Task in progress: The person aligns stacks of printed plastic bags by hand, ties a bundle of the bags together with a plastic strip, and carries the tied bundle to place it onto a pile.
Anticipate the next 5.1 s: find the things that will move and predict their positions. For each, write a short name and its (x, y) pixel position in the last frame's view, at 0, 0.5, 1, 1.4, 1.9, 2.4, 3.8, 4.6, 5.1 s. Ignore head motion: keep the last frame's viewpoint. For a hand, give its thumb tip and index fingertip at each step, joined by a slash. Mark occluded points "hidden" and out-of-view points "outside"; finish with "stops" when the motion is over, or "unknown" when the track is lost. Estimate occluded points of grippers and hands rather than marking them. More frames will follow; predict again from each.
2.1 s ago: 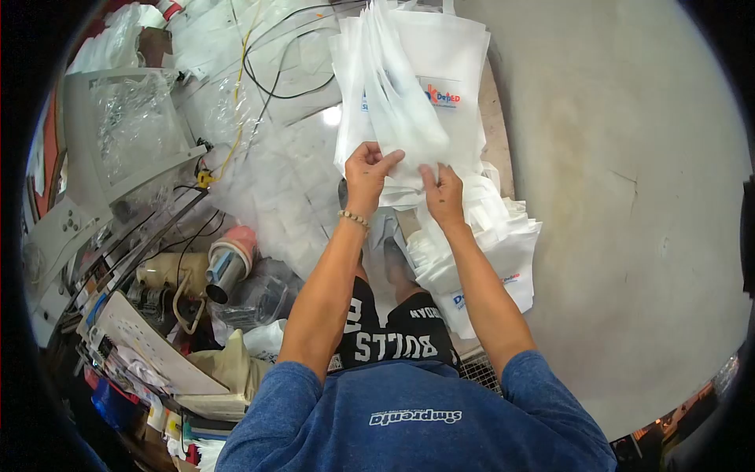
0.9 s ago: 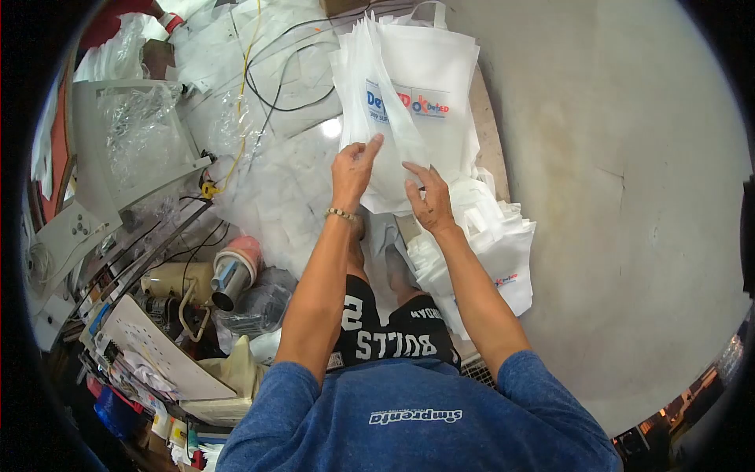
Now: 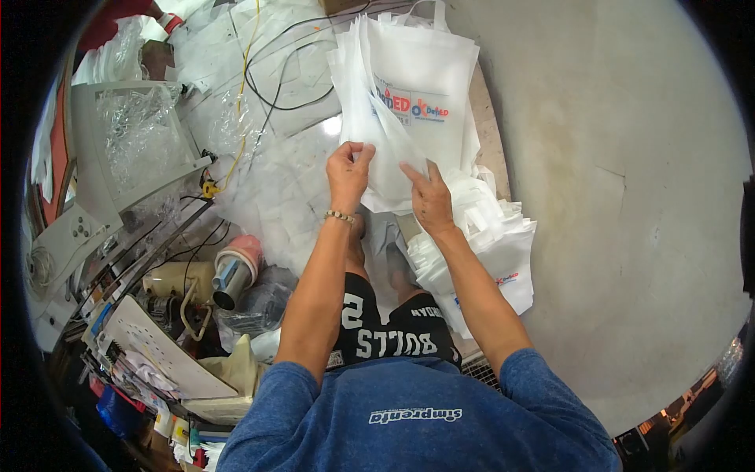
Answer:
thin stack of white printed bags: (403, 113) (406, 113) (407, 112) (411, 114) (408, 114) (416, 114) (568, 382) (508, 311) (489, 345)
left hand: (371, 143)/(367, 149) (375, 139)/(371, 147) (376, 137)/(375, 147) (377, 135)/(374, 142) (357, 165)/(338, 159) (372, 154)/(365, 156) (484, 347)/(477, 329) (451, 273)/(421, 268) (414, 366)/(401, 353)
right hand: (412, 179)/(405, 158) (390, 193)/(403, 166) (403, 178)/(409, 170) (406, 182)/(416, 165) (447, 164)/(457, 147) (414, 166)/(425, 140) (537, 324)/(537, 305) (513, 284)/(526, 270) (512, 307)/(536, 296)

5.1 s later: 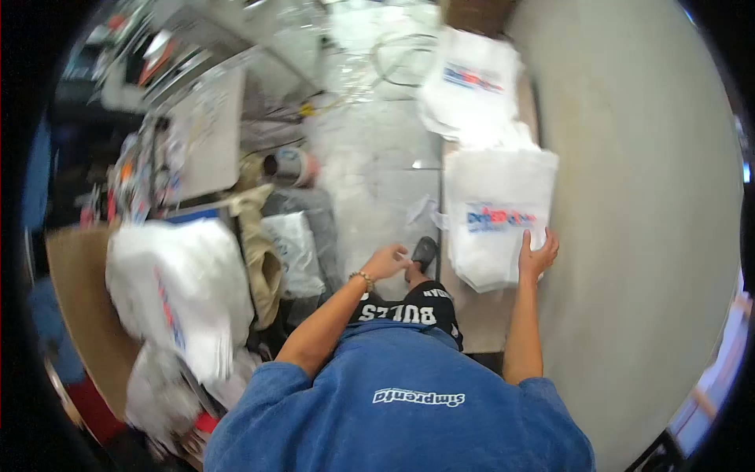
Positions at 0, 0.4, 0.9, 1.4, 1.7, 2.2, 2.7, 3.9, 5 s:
thin stack of white printed bags: (498, 215) (421, 269) (421, 269) (421, 269) (421, 269) (421, 269) (421, 269) hidden hidden
thick stack of white printed bags: (179, 295) (179, 295) (179, 295) (179, 294) (178, 294) (183, 291) (182, 295) (515, 267) (514, 208)
left hand: (410, 258)/(402, 248) (358, 347)/(355, 320) (174, 352)/(174, 354) (178, 332)/(186, 318) (178, 331)/(184, 319) (179, 332)/(186, 322) (180, 331)/(188, 320) (553, 230)/(563, 223) (497, 209)/(514, 202)
right hand: (526, 229)/(551, 225) (380, 225)/(391, 204) (216, 262)/(228, 229) (160, 264)/(171, 221) (160, 263)/(177, 247) (170, 255)/(179, 252) (164, 272)/(176, 262) (443, 272)/(449, 259) (518, 214)/(539, 215)

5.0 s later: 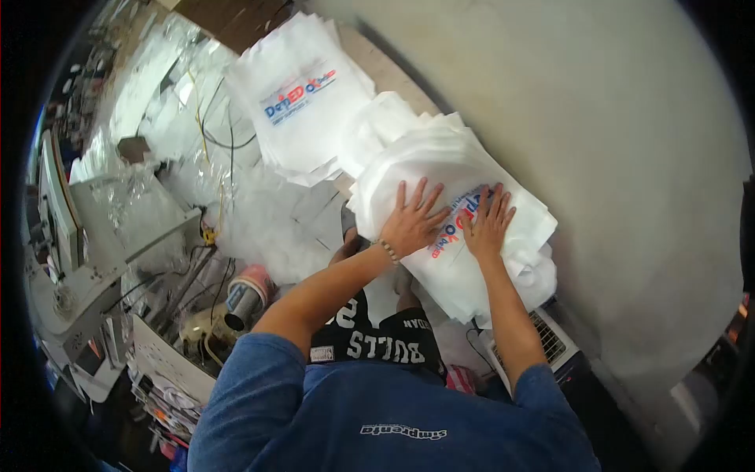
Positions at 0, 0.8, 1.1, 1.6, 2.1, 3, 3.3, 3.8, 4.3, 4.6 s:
thick stack of white printed bags: (454, 218) (453, 222) (453, 218) (458, 237) stops
white plastic tying strip: hidden hidden hidden (392, 264) (377, 308) (499, 274) (494, 236) (500, 231) (475, 247) (488, 221)
left hand: (438, 230)/(450, 207) (388, 233)/(388, 222) (392, 238)/(390, 230) (381, 301)/(372, 301) (350, 368)/(346, 368) (525, 332)/(506, 323) (501, 242)/(478, 234) (503, 286)/(495, 286) (461, 281)/(453, 281) (484, 220)/(487, 208)
right hand: (461, 208)/(483, 188) (486, 164)/(485, 166) (480, 156)/(479, 156) (502, 167)/(501, 165) (548, 154)/(545, 167) (515, 275)/(503, 293) (489, 292)/(479, 306) (504, 252)/(506, 221) (494, 244)/(497, 232) (498, 236)/(492, 234)

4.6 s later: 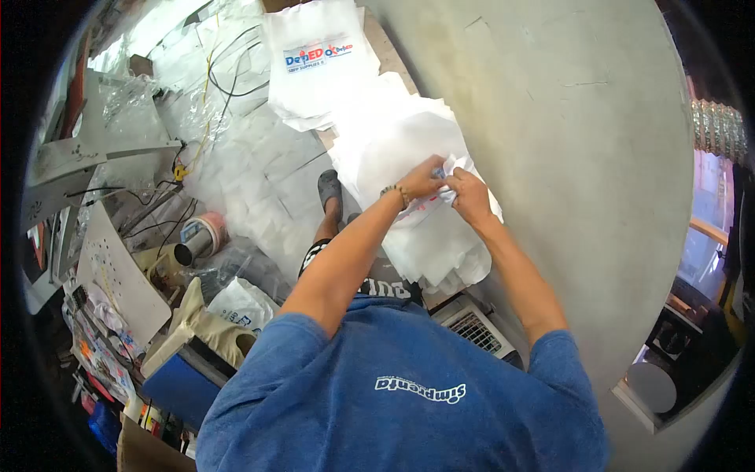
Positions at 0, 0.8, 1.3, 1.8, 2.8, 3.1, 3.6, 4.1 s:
white plastic tying strip: (447, 183) (444, 183) (409, 195) (417, 194) (405, 203) (403, 204) (416, 200) (426, 176)
left hand: (445, 175)/(448, 168) (405, 160)/(406, 166) (333, 213)/(331, 221) (385, 226)/(370, 231) (353, 234)/(334, 246) (355, 237)/(341, 245) (366, 218)/(352, 225) (397, 188)/(392, 164)
right hand: (455, 187)/(450, 184) (462, 188)/(464, 166) (469, 171)/(471, 171) (473, 148)/(473, 163) (436, 190)/(447, 187) (432, 189)/(435, 198) (448, 177)/(442, 189) (422, 186)/(419, 198)

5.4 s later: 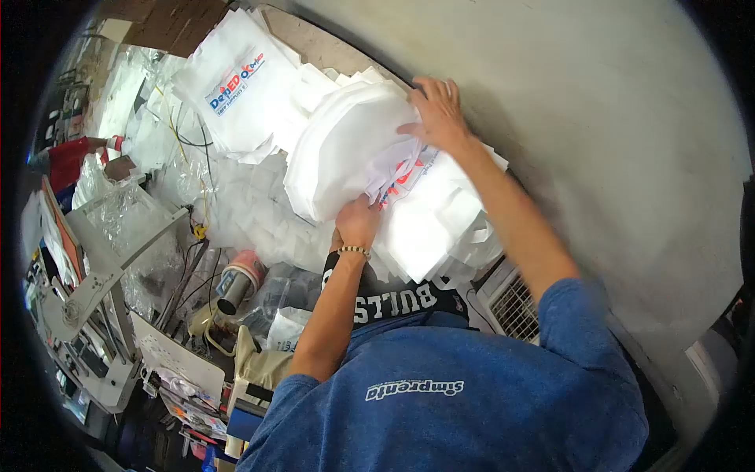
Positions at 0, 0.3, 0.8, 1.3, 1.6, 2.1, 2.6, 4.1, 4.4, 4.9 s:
white plastic tying strip: (392, 171) (391, 169) (391, 170) (403, 163) (411, 159) (418, 163) (410, 169) stops
left hand: (375, 199)/(367, 202) (375, 201)/(367, 202) (374, 199)/(365, 200) (404, 139)/(405, 153) (446, 107)/(441, 116) (417, 184)/(418, 163) (412, 172)/(406, 167) (397, 175)/(395, 173) (402, 165)/(400, 166) (402, 181)/(399, 173)
right hand: (401, 121)/(415, 96) (395, 174)/(410, 171) (403, 165)/(405, 175) (400, 168)/(402, 168) (400, 179)/(399, 177) (415, 162)/(404, 162) (410, 159)/(407, 172) (416, 176)/(421, 176) stops

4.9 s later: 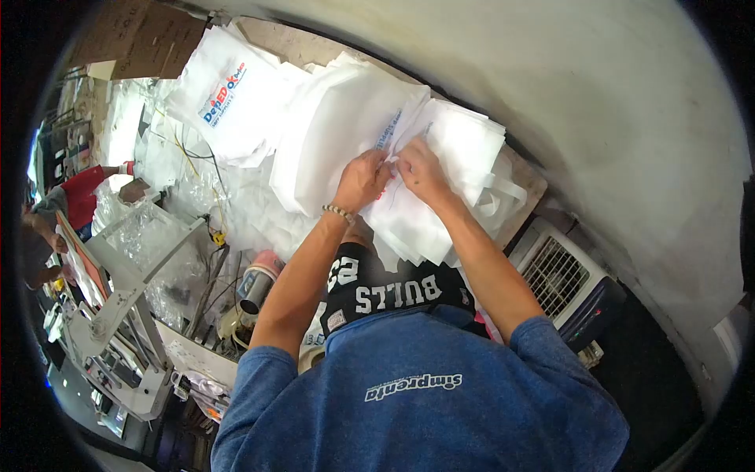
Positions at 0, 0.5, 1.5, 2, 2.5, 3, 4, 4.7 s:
thick stack of white printed bags: (387, 157) (387, 157) (387, 157) (387, 157) (387, 161) (389, 181) (57, 247) hidden
white plastic tying strip: (393, 153) (398, 157) (393, 162) (399, 165) (379, 150) (401, 172) hidden hidden
left hand: (389, 163)/(386, 154) (394, 159)/(398, 157) (388, 162)/(388, 165) (386, 127)/(377, 129) (321, 243)/(309, 233) (303, 319)/(300, 312) (123, 278)/(127, 256) (68, 211)/(73, 197)
right hand: (402, 158)/(405, 158) (415, 160)/(410, 158) (402, 169)/(407, 164) (419, 199)/(425, 198) (375, 156)/(397, 140) (398, 134)/(378, 139) unknown

